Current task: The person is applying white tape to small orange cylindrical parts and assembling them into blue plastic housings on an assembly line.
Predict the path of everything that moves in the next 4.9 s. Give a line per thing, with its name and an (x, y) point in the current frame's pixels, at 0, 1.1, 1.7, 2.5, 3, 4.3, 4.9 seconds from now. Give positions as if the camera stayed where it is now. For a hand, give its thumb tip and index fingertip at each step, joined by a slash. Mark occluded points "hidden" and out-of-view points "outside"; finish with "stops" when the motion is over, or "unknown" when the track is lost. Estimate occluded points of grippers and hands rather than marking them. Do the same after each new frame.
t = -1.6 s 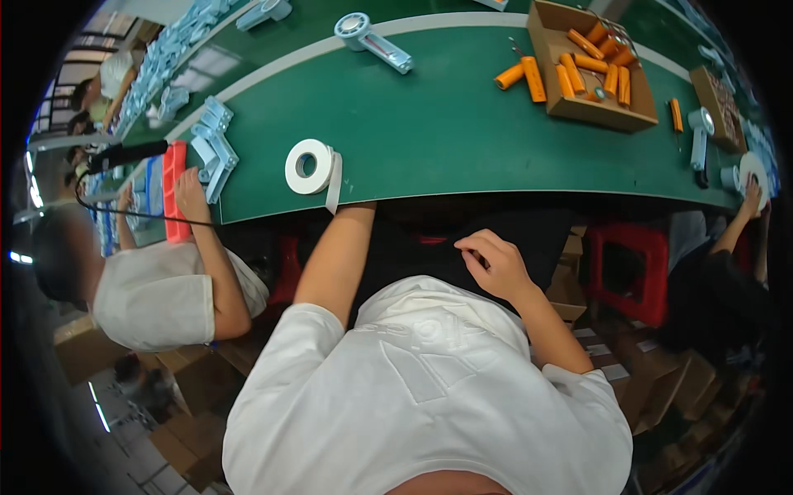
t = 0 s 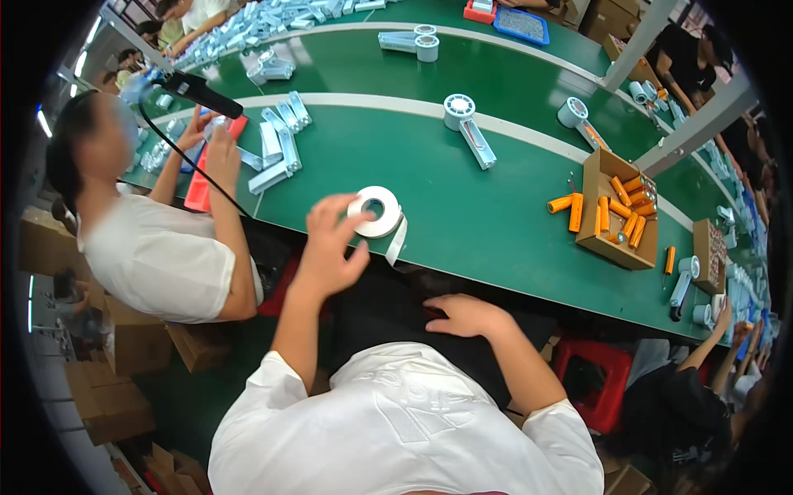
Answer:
white tape roll: (374, 212) (374, 212) (374, 212) (374, 212) (374, 212) (374, 212) (371, 181)
orange battery with wire: (576, 212) (446, 265) (430, 267) (430, 275) (428, 263) (430, 272) (492, 255)
orange battery with wire: (560, 203) (560, 203) (560, 203) (560, 203) (532, 211) (528, 207) (528, 207)
left hand: (367, 250)/(377, 229) (452, 252)/(469, 243) (438, 274)/(437, 252) (438, 288)/(423, 262) (432, 281)/(426, 249) (433, 284)/(418, 254) (367, 206)/(373, 189)
right hand: (432, 314)/(427, 298) (450, 286)/(445, 284) (488, 247)/(492, 205) (471, 262)/(481, 223) (528, 224)/(532, 199) (434, 287)/(420, 245) (466, 266)/(483, 220)

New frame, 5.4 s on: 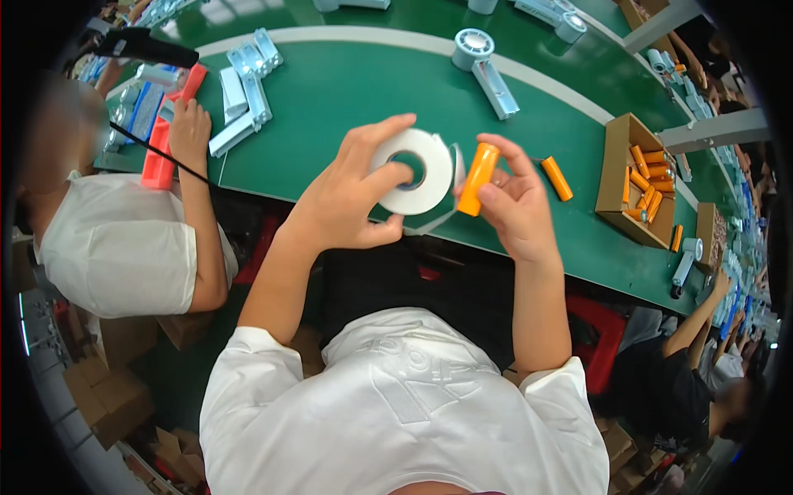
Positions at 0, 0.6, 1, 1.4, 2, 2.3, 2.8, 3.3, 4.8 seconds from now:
white tape roll: (410, 171) (417, 145) (439, 210) (446, 238) (437, 184) (450, 185) (425, 179) (381, 141) (381, 141)
orange battery with wire: (477, 178) (450, 253) (532, 231) (494, 237) (508, 177) (513, 167) (553, 148) (546, 210) (536, 220)
pair of light blue fan housings: hidden hidden hidden hidden (415, 1) (415, 1) (415, 1) (444, 3) (363, 64)
left hand: (396, 212)/(402, 184) (444, 201)/(422, 168) (431, 242)/(425, 216) (426, 263)/(430, 242) (470, 222)/(452, 195) (470, 213)/(460, 187) (439, 212)/(426, 174) (422, 20)/outside (453, 65)/(467, 62)
right hand: (477, 194)/(479, 141) (445, 272)/(453, 221) (527, 241)/(537, 188) (495, 257)/(480, 205) (475, 190)/(537, 152) (486, 179)/(544, 153) (525, 165)/(568, 138) (531, 236)/(557, 185) (529, 234)/(545, 186)

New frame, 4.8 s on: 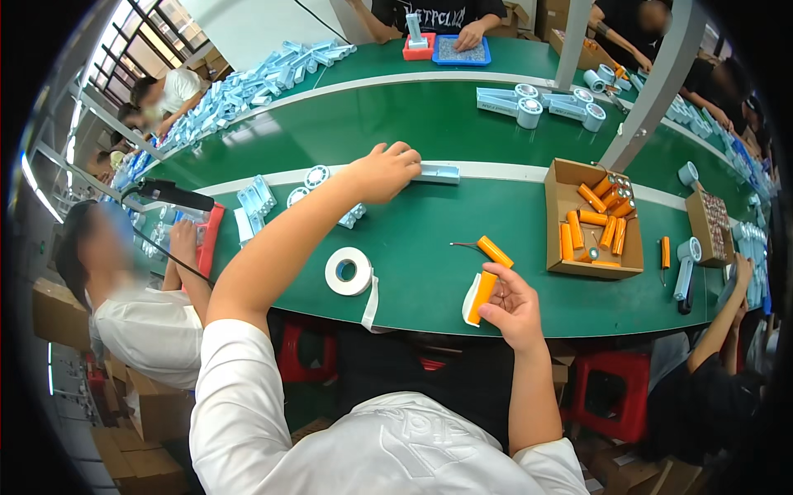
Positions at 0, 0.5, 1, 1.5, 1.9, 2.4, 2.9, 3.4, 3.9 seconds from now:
orange battery with wire: (482, 297) (485, 246) (527, 279) (484, 293) (526, 281) (470, 294) (469, 289) (468, 285) (443, 280)
light blue fan housing: (424, 173) (423, 219) (448, 283) (450, 284) (453, 284) (451, 285) (454, 288) (462, 285) (431, 273)
left hand: (402, 181)/(412, 174) (398, 219)/(405, 215) (427, 275)/(425, 275) (431, 276)/(427, 278) (432, 275)/(427, 279) (432, 276)/(428, 277) (432, 277)/(434, 278) (440, 275)/(444, 273) (418, 286)/(435, 284)
right hand: (478, 311)/(484, 265) (485, 256)/(496, 220) (515, 294)/(536, 246) (485, 299)/(481, 283) (510, 296)/(527, 273) (476, 298)/(459, 281) (468, 297)/(451, 271) (488, 289)/(486, 255) (451, 298)/(447, 283)

